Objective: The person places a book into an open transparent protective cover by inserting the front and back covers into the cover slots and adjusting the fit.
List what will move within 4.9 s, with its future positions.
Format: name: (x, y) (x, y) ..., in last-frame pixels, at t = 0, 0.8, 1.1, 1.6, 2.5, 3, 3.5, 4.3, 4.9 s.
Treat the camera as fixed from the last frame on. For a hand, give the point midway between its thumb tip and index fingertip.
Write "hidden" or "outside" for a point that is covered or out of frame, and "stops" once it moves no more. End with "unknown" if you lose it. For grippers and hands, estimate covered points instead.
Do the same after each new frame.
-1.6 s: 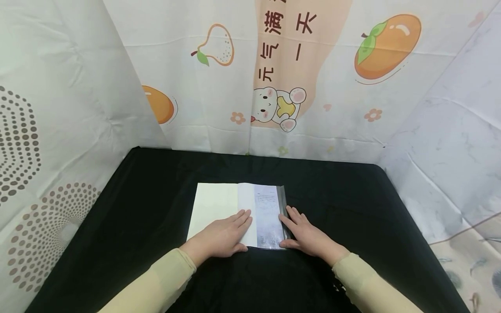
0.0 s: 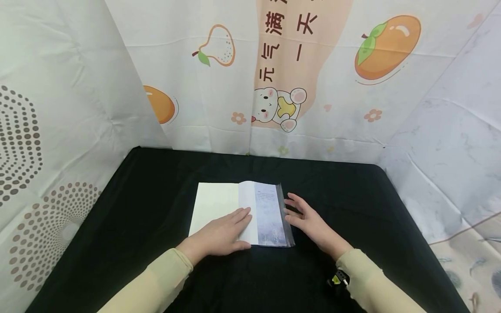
deer picture book in clear cover: (239, 215) (239, 213) (239, 212) (237, 211) (227, 211) (221, 212) stops
left hand: (254, 233) (258, 224) (259, 222) (259, 222) (258, 197) (252, 195) (240, 195) (221, 199) (210, 204)
right hand: (293, 206) (298, 198) (293, 200) (284, 203) (267, 213) (253, 225) (249, 240) unknown

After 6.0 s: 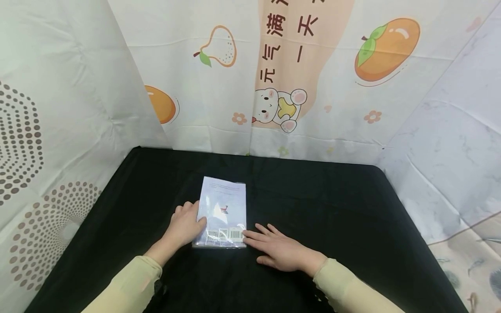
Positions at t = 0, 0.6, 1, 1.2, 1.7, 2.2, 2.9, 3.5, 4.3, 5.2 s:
deer picture book in clear cover: (221, 213) (226, 215) (231, 215) (233, 215) (241, 217) (243, 218) (244, 217) (247, 215) (251, 211) (256, 206)
left hand: (205, 211) (211, 211) (217, 213) (219, 214) (228, 216) (230, 216) (232, 216) (237, 214) (243, 210) (252, 206)

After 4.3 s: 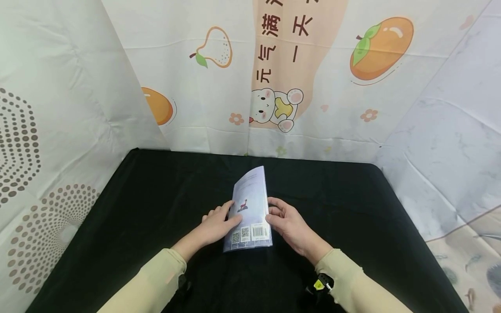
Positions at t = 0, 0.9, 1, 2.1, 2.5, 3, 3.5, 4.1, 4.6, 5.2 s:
left hand: (241, 210) (249, 205) (250, 205) (254, 202) (255, 205) (251, 208) (244, 209) (242, 208) (243, 215) unknown
right hand: (270, 208) (271, 204) (271, 203) (261, 201) (259, 201) (259, 205) (265, 208) (281, 204) (279, 215) unknown

